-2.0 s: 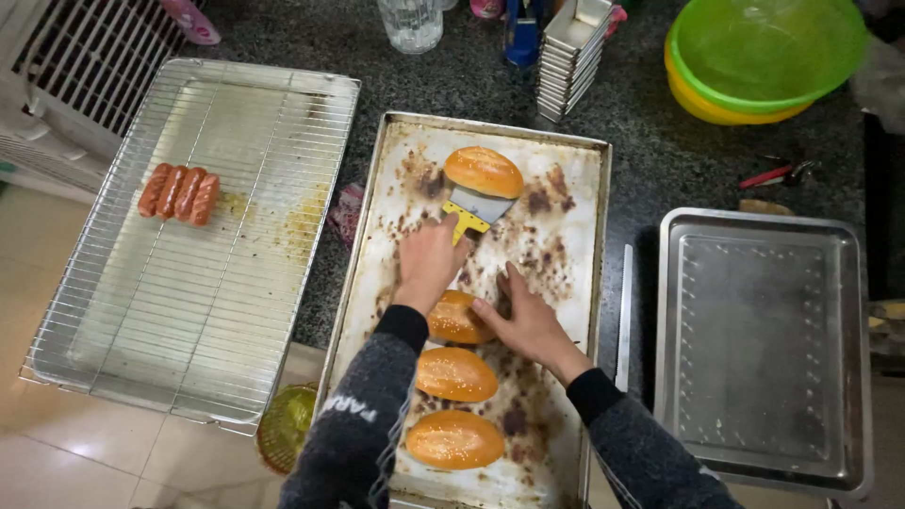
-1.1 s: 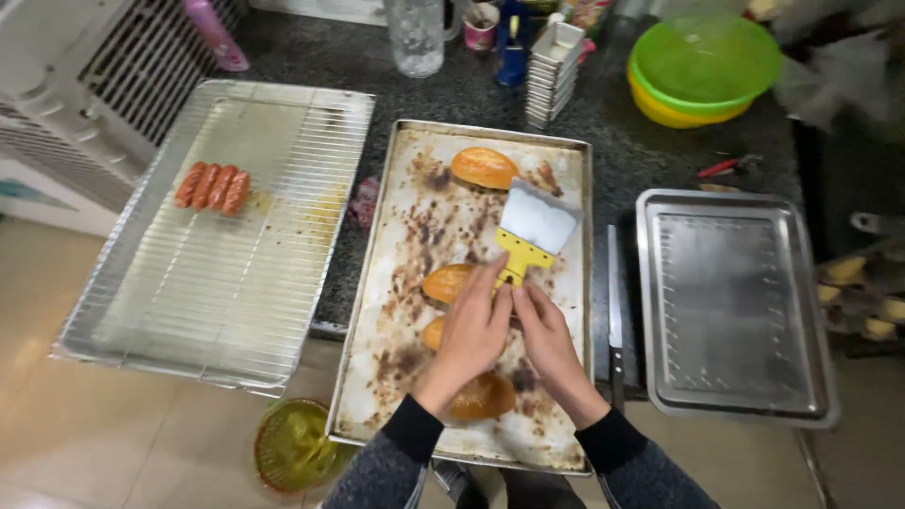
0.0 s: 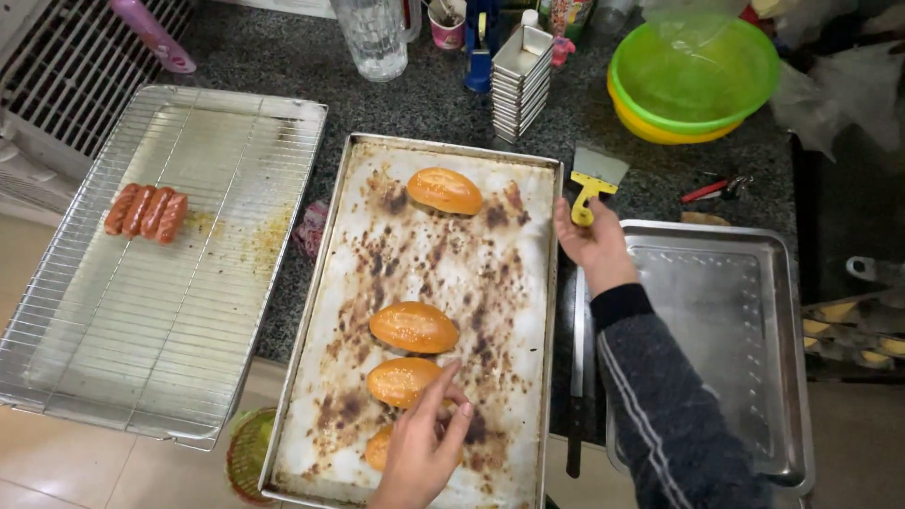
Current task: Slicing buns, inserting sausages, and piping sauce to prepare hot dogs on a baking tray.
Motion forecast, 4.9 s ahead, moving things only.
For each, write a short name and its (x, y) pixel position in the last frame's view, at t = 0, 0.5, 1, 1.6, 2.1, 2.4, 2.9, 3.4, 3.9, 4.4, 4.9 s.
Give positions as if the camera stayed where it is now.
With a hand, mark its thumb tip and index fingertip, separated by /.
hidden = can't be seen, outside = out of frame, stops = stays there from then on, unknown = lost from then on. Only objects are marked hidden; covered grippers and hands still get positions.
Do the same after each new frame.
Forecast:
long bread knife: (578, 370) (578, 370) (578, 370) (586, 363) (504, 354) (327, 393) (265, 377) (306, 356) (327, 358) (300, 346) (327, 332)
sesame bun: (444, 191) (444, 191) (444, 191) (444, 191) (444, 191) (444, 191) (444, 191) (444, 191) (441, 210) (457, 196) (365, 307)
left hand: (467, 405)/(459, 361) (453, 448)/(442, 397) (454, 502)/(445, 433) outside/(412, 486) outside/(421, 486) (384, 474)/(408, 442) (304, 467)/(321, 467) (309, 443)/(325, 431) (328, 436)/(342, 418) (294, 436)/(313, 419) (317, 415)/(331, 414)
right hand: (592, 198)/(575, 205) (605, 215)/(596, 209) (576, 348)/(579, 350) (580, 419)/(594, 401) (524, 432)/(530, 419) (401, 473)/(401, 466) (448, 348)/(458, 320) (477, 163)/(477, 174) (431, 177)/(453, 188) (471, 168)/(453, 177) (407, 257)/(337, 261)

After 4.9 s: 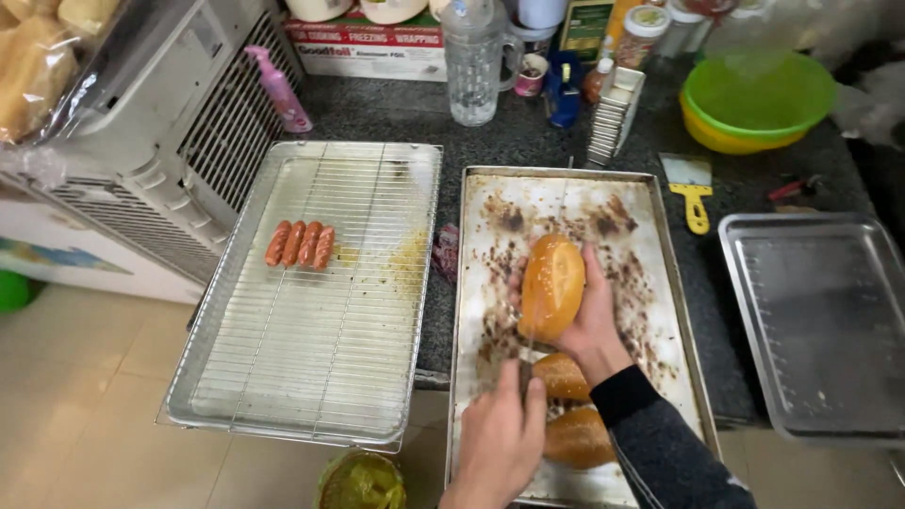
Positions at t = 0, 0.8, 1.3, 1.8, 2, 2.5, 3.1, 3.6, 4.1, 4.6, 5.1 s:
long bread knife: (539, 304) (548, 326) (540, 327) (534, 327) (532, 328) (527, 326) (522, 338) (527, 339) (529, 328) (533, 345) (537, 335)
sesame bun: (553, 287) (549, 313) (543, 315) (536, 316) (534, 315) (529, 320) (524, 327) (534, 317) (534, 313) (542, 306) (542, 309)
left hand: (539, 380)/(540, 384) (543, 395)/(534, 387) (537, 399)/(530, 385) (529, 401)/(520, 380) (529, 406)/(521, 388) (521, 403)/(517, 387) (521, 413)/(513, 406) (526, 425)/(514, 406) (528, 409)/(506, 376) (532, 430)/(516, 407) (536, 418)/(521, 404)
right hand: (591, 238)/(530, 246) (583, 271)/(528, 267) (574, 272)/(522, 271) (559, 275)/(513, 273) (555, 273)/(511, 272) (549, 277)/(503, 277) (537, 283)/(499, 284) (549, 276)/(511, 272) (549, 272)/(509, 267) (556, 265)/(519, 259) (556, 270)/(518, 262)

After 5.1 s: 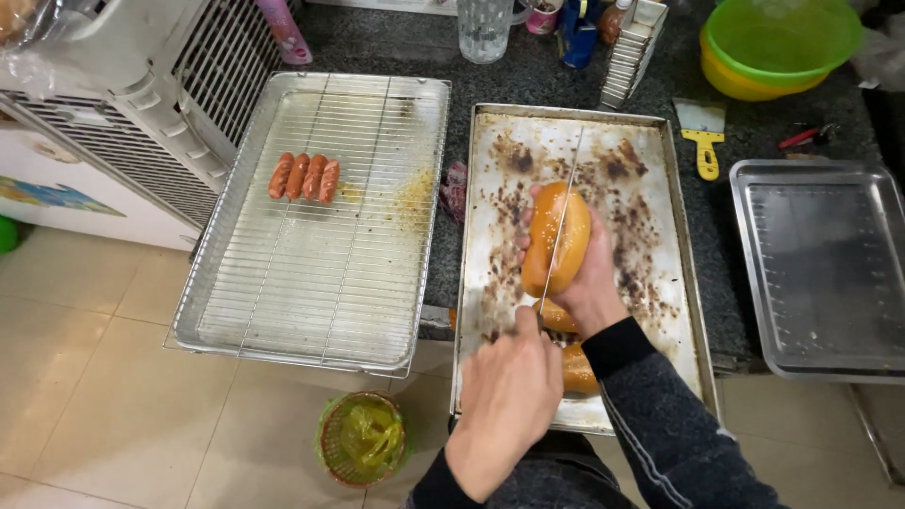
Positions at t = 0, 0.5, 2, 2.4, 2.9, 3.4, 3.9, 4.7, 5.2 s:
long bread knife: (553, 259) (557, 280) (540, 288) (548, 296) (520, 328) (417, 365) (452, 328) (482, 326) (528, 315)
sesame bun: (556, 239) (568, 235) (551, 246) (570, 233) (573, 205) (491, 232) stops
sesame bun: (551, 255) (551, 255) (551, 255) (551, 255) (551, 255) (551, 255) (551, 255) (581, 258) (659, 207)
left hand: (549, 337)/(533, 326) (548, 360)/(532, 341) (533, 349)/(527, 339) (538, 367)/(527, 352) (482, 431)/(491, 407) (419, 444)/(415, 410) (442, 409)/(432, 377) (479, 409)/(468, 377) (525, 397)/(510, 364)
right hand: (571, 200)/(534, 192) (585, 195)/(549, 187) (569, 196)/(533, 200) (586, 193)/(551, 190) (591, 178)/(566, 171) (500, 201)/(510, 204) (557, 194)/(547, 203) (547, 243)/(560, 240) (628, 196)/(594, 206)

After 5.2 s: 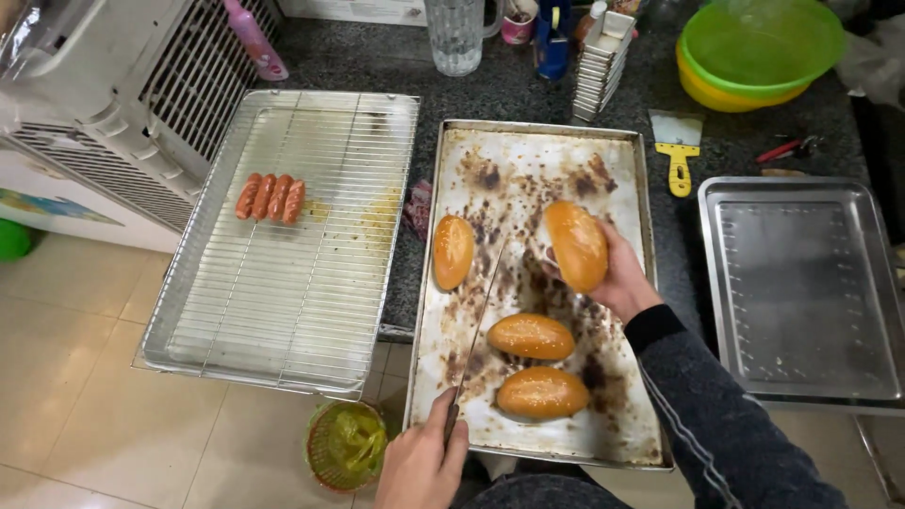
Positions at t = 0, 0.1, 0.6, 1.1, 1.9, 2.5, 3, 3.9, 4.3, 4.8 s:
long bread knife: (474, 339) (483, 339) (578, 255) (580, 251) (567, 281) (569, 270) (573, 283) (571, 297) (572, 302) (561, 298)
sesame bun: (577, 246) (585, 243) (587, 252) (584, 255) (570, 263) (567, 267) (579, 259) (586, 255) (588, 255) (573, 262)
left hand: (464, 424)/(456, 388) (476, 415)/(468, 379) (564, 337)/(555, 305) (566, 328)/(555, 300) (555, 357)/(548, 345) (560, 348)/(549, 334) (558, 372)/(546, 344) (559, 370)/(548, 346) (562, 384)/(548, 357) (550, 366)/(543, 349)
right hand: (582, 218)/(552, 226) (611, 210)/(575, 215) (610, 208)/(550, 209) (607, 210)/(552, 210) (590, 221)/(548, 217) (583, 225)/(541, 221) (596, 219)/(559, 214) (602, 213)/(565, 209) (606, 213)/(567, 208) (591, 212)/(551, 220)

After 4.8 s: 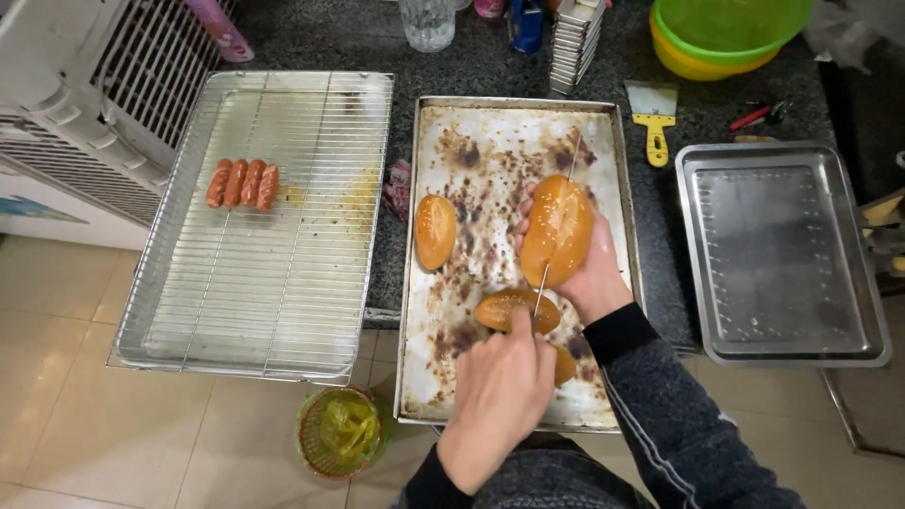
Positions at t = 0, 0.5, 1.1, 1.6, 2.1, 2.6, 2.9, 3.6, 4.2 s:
long bread knife: (546, 269) (532, 298) (415, 346) (420, 338) (440, 329) (452, 318) (466, 312) (622, 228) (606, 231)
sesame bun: (557, 232) (558, 218) (482, 231) stops
sesame bun: (518, 311) (518, 311) (518, 311) (518, 311) (518, 311) (518, 324) (567, 249) (627, 228) (607, 231)
left hand: (537, 336)/(531, 320) (512, 382)/(512, 348) (409, 442)/(400, 405) (416, 418)/(408, 387) (434, 403)/(429, 374) (447, 400)/(436, 365) (463, 383)/(452, 342) (606, 305)/(591, 288) (596, 305)/(582, 283)
right hand: (573, 182)/(533, 192) (573, 178)/(544, 180) (491, 199)/(491, 202) (497, 215)/(502, 213) (502, 271)/(517, 271) (493, 304)/(496, 306) (568, 220)/(549, 220) (653, 186)/(592, 184) (629, 189)/(578, 188)

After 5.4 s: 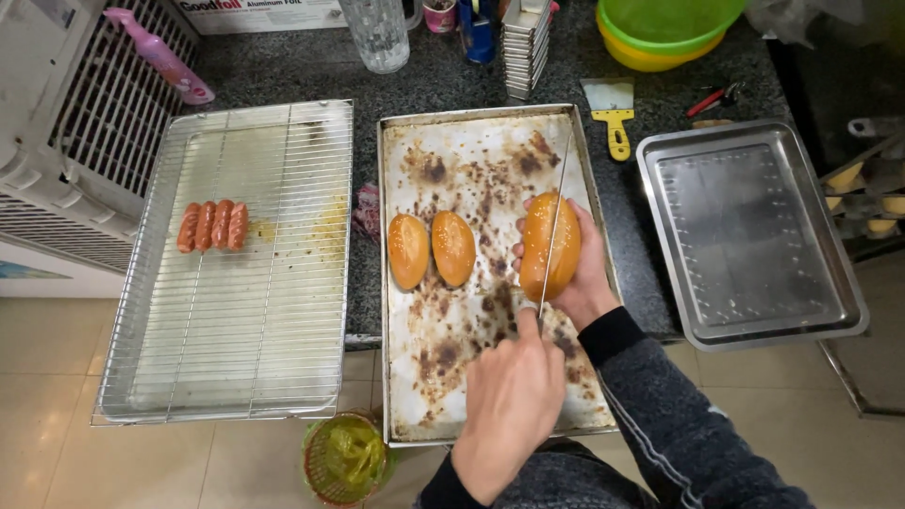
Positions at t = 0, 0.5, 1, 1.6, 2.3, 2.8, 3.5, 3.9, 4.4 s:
long bread knife: (550, 254) (553, 252) (553, 262) (547, 250) (548, 250) (545, 274) (530, 292) stops
sesame bun: (550, 247) (551, 247) (555, 240) (548, 243) (550, 236) (557, 226) (546, 231) stops
left hand: (546, 340)/(534, 319) (546, 328)/(538, 307) (545, 345)/(535, 320) (541, 327)/(530, 306) (541, 328)/(532, 306) (538, 356)/(527, 340) (527, 364)/(519, 354) (523, 360)/(519, 347) (522, 360)/(511, 335)
right hand: (569, 199)/(529, 206) (567, 204)/(528, 207) (576, 196)/(534, 197) (566, 197)/(523, 197) (567, 192)/(529, 193) (575, 182)/(531, 185) (556, 187)/(522, 193) stops

